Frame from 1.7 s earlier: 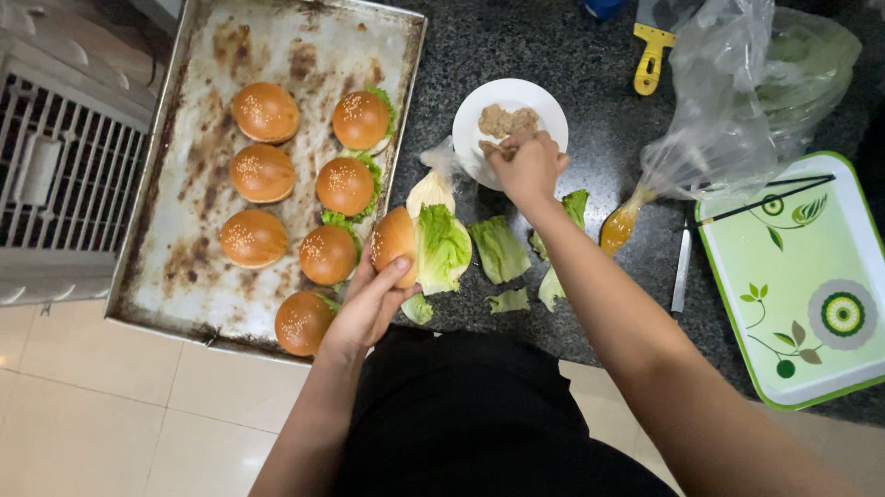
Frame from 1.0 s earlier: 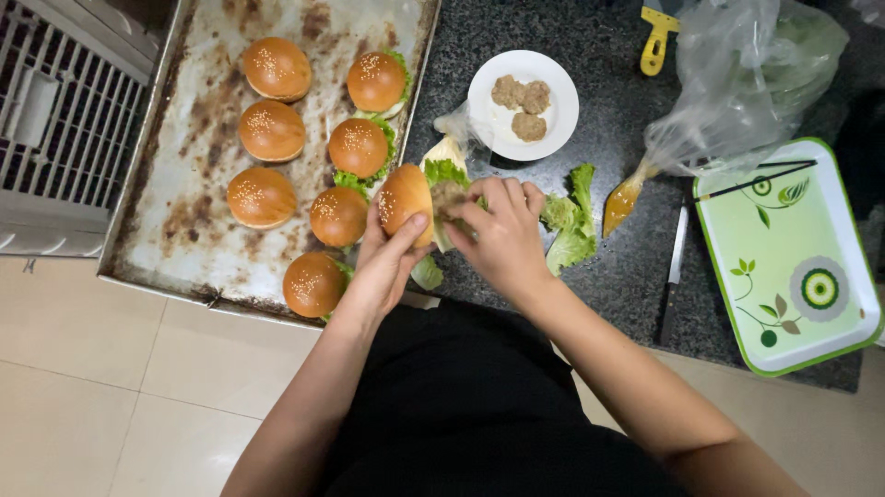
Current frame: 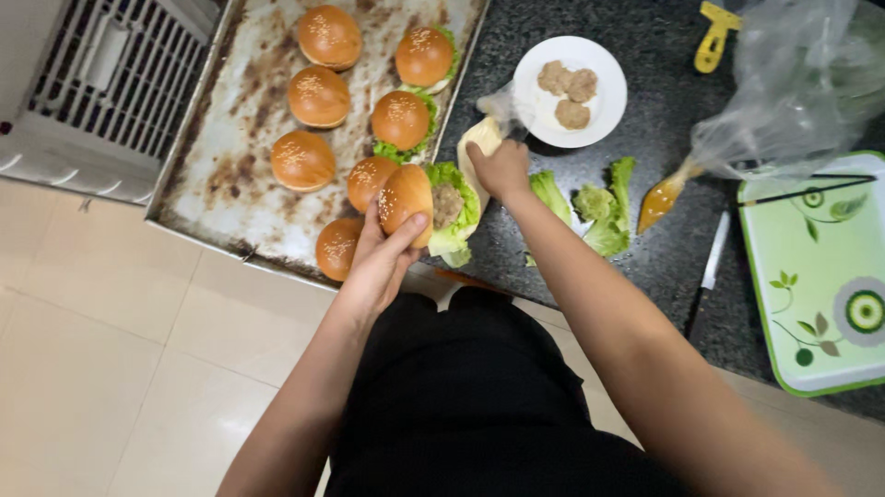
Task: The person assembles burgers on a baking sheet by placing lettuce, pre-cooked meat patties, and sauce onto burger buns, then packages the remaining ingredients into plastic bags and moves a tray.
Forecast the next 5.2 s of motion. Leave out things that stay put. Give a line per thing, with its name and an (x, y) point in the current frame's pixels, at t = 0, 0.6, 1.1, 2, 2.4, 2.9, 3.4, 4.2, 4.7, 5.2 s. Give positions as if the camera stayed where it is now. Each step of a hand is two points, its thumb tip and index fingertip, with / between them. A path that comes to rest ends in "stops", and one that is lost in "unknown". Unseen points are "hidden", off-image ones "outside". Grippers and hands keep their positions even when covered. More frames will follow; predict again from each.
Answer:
sesame burger bun: (407, 204) (373, 223) (416, 212) (404, 213) (392, 209) (324, 217) (298, 230) (292, 221) stops
sesame burger bun: (301, 160) (301, 160) (301, 160) (301, 160) (301, 160) (301, 160) (301, 160) (301, 160) (317, 151) (355, 171)
piping bag of mayonnaise: (478, 149) (550, 129) (538, 227) (552, 220) (558, 206) (565, 195) (537, 197) (519, 173) (501, 152) (506, 172)
cooked meat patty: (445, 206) (414, 220) (459, 216) (447, 219) (436, 216) (354, 211) hidden hidden hidden hidden
green lettuce leaf: (456, 211) (426, 226) (460, 222) (452, 224) (445, 222) (367, 210) (331, 222) (316, 216) (320, 230) (320, 230)
left hand: (417, 220)/(391, 184) (386, 234)/(363, 201) (427, 232)/(400, 187) (414, 232)/(392, 189) (395, 226)/(382, 190) (270, 211)/(334, 187) (269, 228)/(296, 202) (285, 204)/(259, 177) (331, 184)/(310, 121) (335, 149)/(350, 145)
right hand: (466, 146)/(499, 149) (624, 124)/(567, 92) (640, 154)/(589, 223) (643, 141)/(603, 212) (659, 141)/(607, 200) (605, 167)/(582, 158) (565, 169)/(543, 164) (508, 139)/(529, 139) (485, 189)/(521, 155) (414, 214)/(426, 165)

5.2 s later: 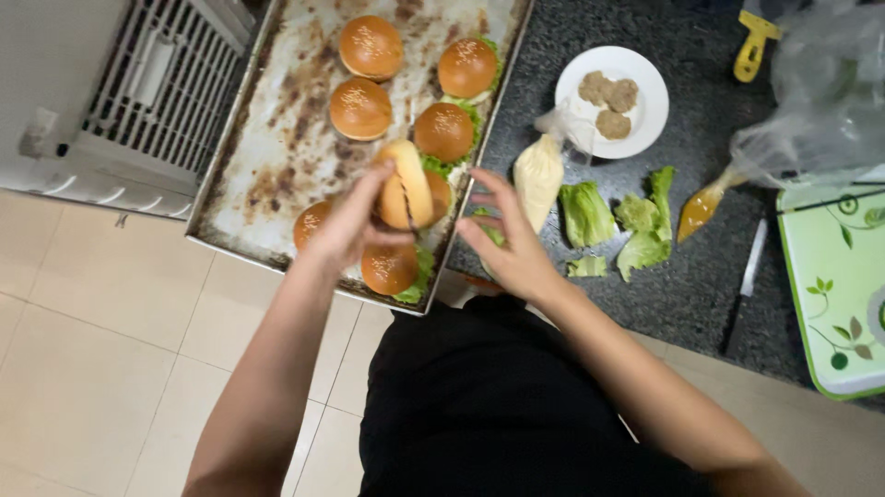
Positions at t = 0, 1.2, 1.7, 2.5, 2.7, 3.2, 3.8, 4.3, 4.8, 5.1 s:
sesame burger bun: (402, 185) (538, 258) (536, 250) (574, 250) (565, 251) (559, 250) (555, 251) (565, 248) (553, 242) (524, 223)
clear plastic bag of orange sauce: (722, 185) (722, 185) (711, 203) (762, 257) (720, 257) (734, 248) (754, 233) (741, 245) stops
green lettuce leaf: (642, 251) (642, 251) (642, 251) (642, 251) (642, 251) (642, 251) (642, 251) (642, 251) (635, 264) (647, 287)
left hand: (386, 163)/(393, 158) (530, 287)/(509, 222) (518, 278)/(491, 221) (553, 280)/(531, 219) (551, 281)/(530, 217) (546, 279)/(526, 217) (535, 274)/(517, 221) (544, 269)/(520, 221) (531, 259)/(512, 216) (503, 241)/(477, 198)
right hand: (462, 227)/(473, 178) (561, 236)/(528, 239) (694, 202)/(730, 210) (727, 210)/(680, 281) (687, 214)/(642, 276) (700, 205)/(656, 269) (721, 221)/(718, 226) (648, 267)/(670, 269) (648, 263)/(653, 273) (654, 269)/(662, 272)

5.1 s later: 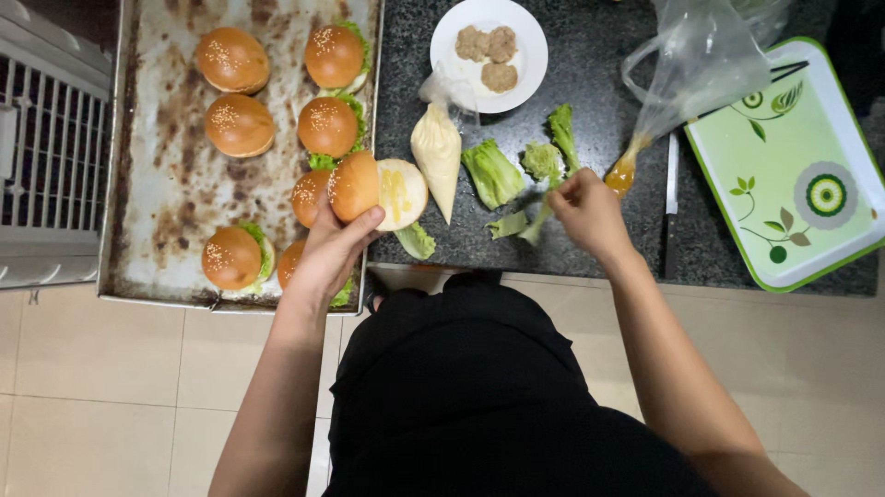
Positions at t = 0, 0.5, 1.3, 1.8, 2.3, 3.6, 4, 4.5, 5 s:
sesame burger bun: (373, 189) (359, 194) (359, 202) (362, 191) (364, 187) (361, 180) (372, 183) (383, 191) (367, 197)
piping bag of mayonnaise: (437, 149) (437, 149) (437, 149) (437, 149) (437, 149) (437, 149) (437, 149) (437, 149) (430, 127)
cooked meat patty: (499, 76) (499, 76) (499, 76) (499, 76) (499, 76) (501, 79) (422, 182) (423, 190) (410, 191)
green lettuce leaf: (541, 215) (395, 202) (394, 193) (407, 188) (409, 179) (406, 174) (410, 173) (424, 190) (415, 196)
left hand: (376, 211)/(350, 173) (376, 222)/(335, 181) (389, 236)/(343, 171) (390, 227)/(346, 164) (391, 220)/(350, 156) (386, 203)/(352, 163) (397, 214)/(362, 163) (408, 226)/(373, 166) (393, 229)/(356, 174)
right hand: (553, 195)/(563, 195) (413, 193)/(428, 186) (398, 203)/(391, 167) (405, 208)/(401, 175) (409, 189)/(405, 154) (494, 85)/(503, 80) (424, 185)/(423, 153) (419, 180)/(431, 154) (435, 131)/(454, 135)

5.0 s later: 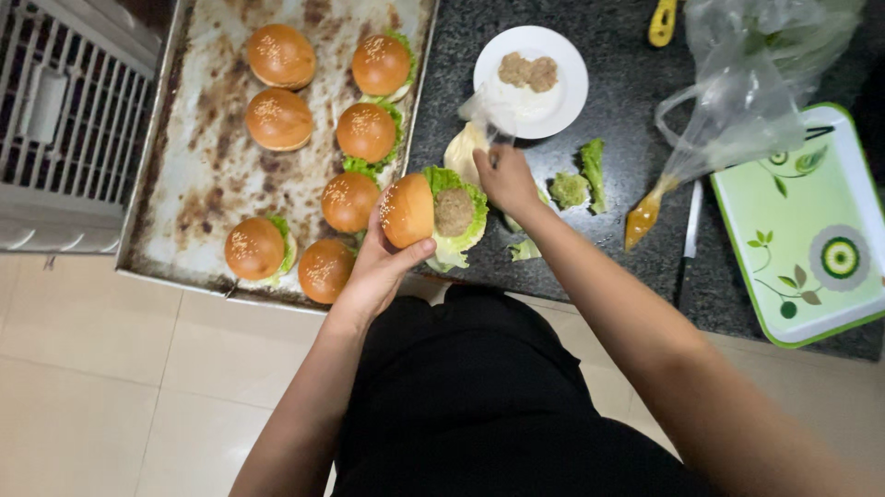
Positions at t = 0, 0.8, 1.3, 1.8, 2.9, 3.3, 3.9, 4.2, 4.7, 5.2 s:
sesame burger bun: (408, 211) (368, 211) (386, 213) (385, 211) (367, 220) (337, 214) (269, 180) (287, 170) (291, 180) (291, 180)
sesame burger bun: (279, 119) (279, 119) (279, 119) (279, 119) (279, 119) (279, 119) (279, 119) (279, 119) (282, 103) (315, 107)
piping bag of mayonnaise: (467, 149) (574, 150) (498, 191) (519, 161) (556, 178) (550, 182) (531, 202) (524, 207) (534, 215) (562, 235)
cooked meat patty: (454, 211) (422, 209) (438, 210) (444, 214) (417, 215) hidden hidden hidden hidden hidden
green lettuce leaf: (458, 217) (426, 216) (437, 220) (440, 223) (421, 217) (379, 203) (289, 156) (299, 146) (311, 162) (311, 162)
left hand: (431, 246)/(398, 186) (397, 244)/(368, 187) (414, 248)/(383, 183) (413, 247)/(384, 183) (322, 212)/(371, 184) (307, 204)/(336, 179) (260, 165)/(259, 148) (280, 158)/(269, 142) (318, 135)/(255, 83) (331, 151)/(307, 67)
right hand: (472, 155)/(489, 160) (659, 112)/(611, 112) (571, 113)/(538, 174) (612, 81)/(552, 124) (603, 146)/(581, 140) (587, 158)/(566, 145) (565, 175)/(542, 165) (562, 189)/(531, 172) (562, 195)/(549, 177) (589, 218)/(581, 203)

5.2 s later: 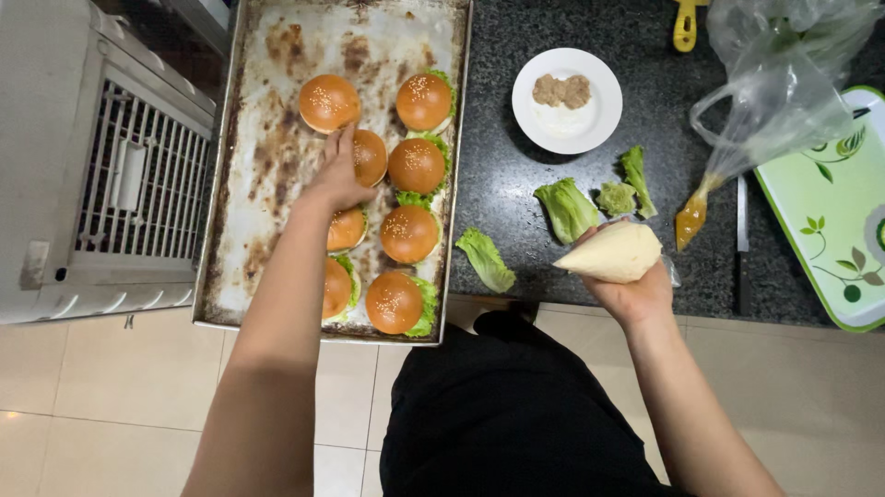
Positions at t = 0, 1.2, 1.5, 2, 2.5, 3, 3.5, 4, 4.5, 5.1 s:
sesame burger bun: (361, 157) (519, 266) (584, 270) (632, 263) (600, 264) (589, 267) (600, 261) (620, 255) (565, 233) (494, 253)
piping bag of mayonnaise: (614, 254) (518, 175) stops
clear plastic bag of orange sauce: (705, 189) (705, 189) (710, 192) (795, 189) (666, 223) (666, 228) (713, 201) (742, 192) (721, 199) (721, 199)
green lettuce leaf: (485, 260) (485, 260) (485, 260) (485, 260) (485, 260) (485, 260) (485, 260) (485, 260) (485, 260) (507, 239)
left hand: (374, 195)/(345, 120) (462, 269)/(436, 240) (514, 270)/(492, 240) (551, 261)/(522, 228) (547, 258)/(512, 236) (539, 260)/(496, 235) (539, 253)/(498, 228) (544, 251)/(512, 228) (486, 226)/(453, 209) (440, 249)/(415, 235)
right hand: (637, 234)/(629, 221) (529, 166)/(536, 150) (688, 183)/(728, 185) (769, 168)/(763, 177) (650, 194)/(621, 254) (649, 199)/(614, 256) (700, 167)/(665, 222) (708, 197)/(725, 195) (603, 233)/(606, 224) (505, 249)/(510, 247)

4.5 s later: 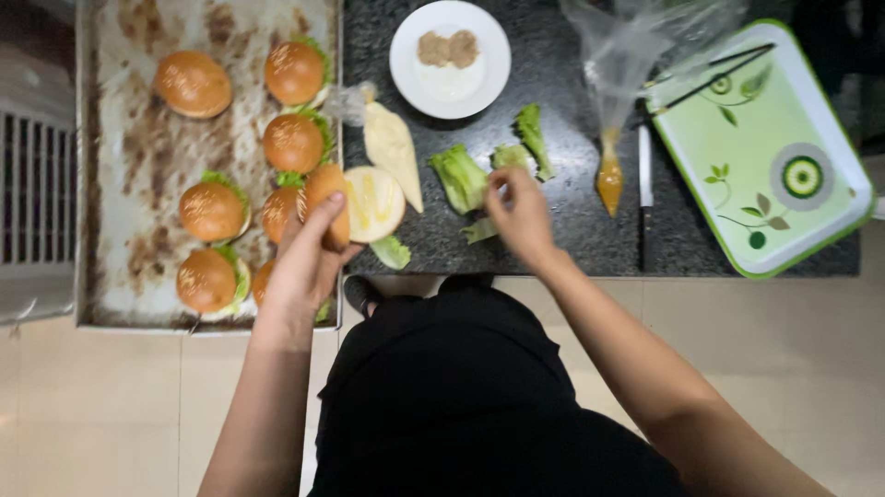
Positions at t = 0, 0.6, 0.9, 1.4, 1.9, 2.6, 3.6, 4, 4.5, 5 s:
sesame burger bun: (348, 206) (308, 230) (334, 225) (335, 222) (338, 231) (349, 198) (334, 173) (342, 176) (340, 199) (291, 245)
cooked meat patty: (433, 50) (433, 50) (433, 50) (433, 50) (433, 50) (433, 50) (448, 61) (394, 143) (376, 190) (323, 235)
green lettuce leaf: (390, 251) (362, 213) (280, 221) (35, 292) (165, 269) (271, 154) (323, 69) (281, 105) (224, 190) (116, 298)
left hand: (335, 199)/(316, 182) (293, 228)/(283, 214) (324, 224)/(294, 210) (342, 231)/(310, 200) (350, 242)/(319, 200) (356, 203)/(331, 168) (339, 171)/(322, 149) (351, 176)/(328, 154) (351, 204)/(323, 175) (305, 250)/(268, 219)
right hand: (491, 192)/(494, 183) (401, 217)/(409, 214) (412, 210)/(425, 193) (375, 223)/(398, 197) (370, 229)/(366, 193) (432, 146)/(431, 129) (442, 63)/(458, 59) (411, 144)/(415, 144) (404, 163)/(422, 155) (368, 143)/(404, 99)

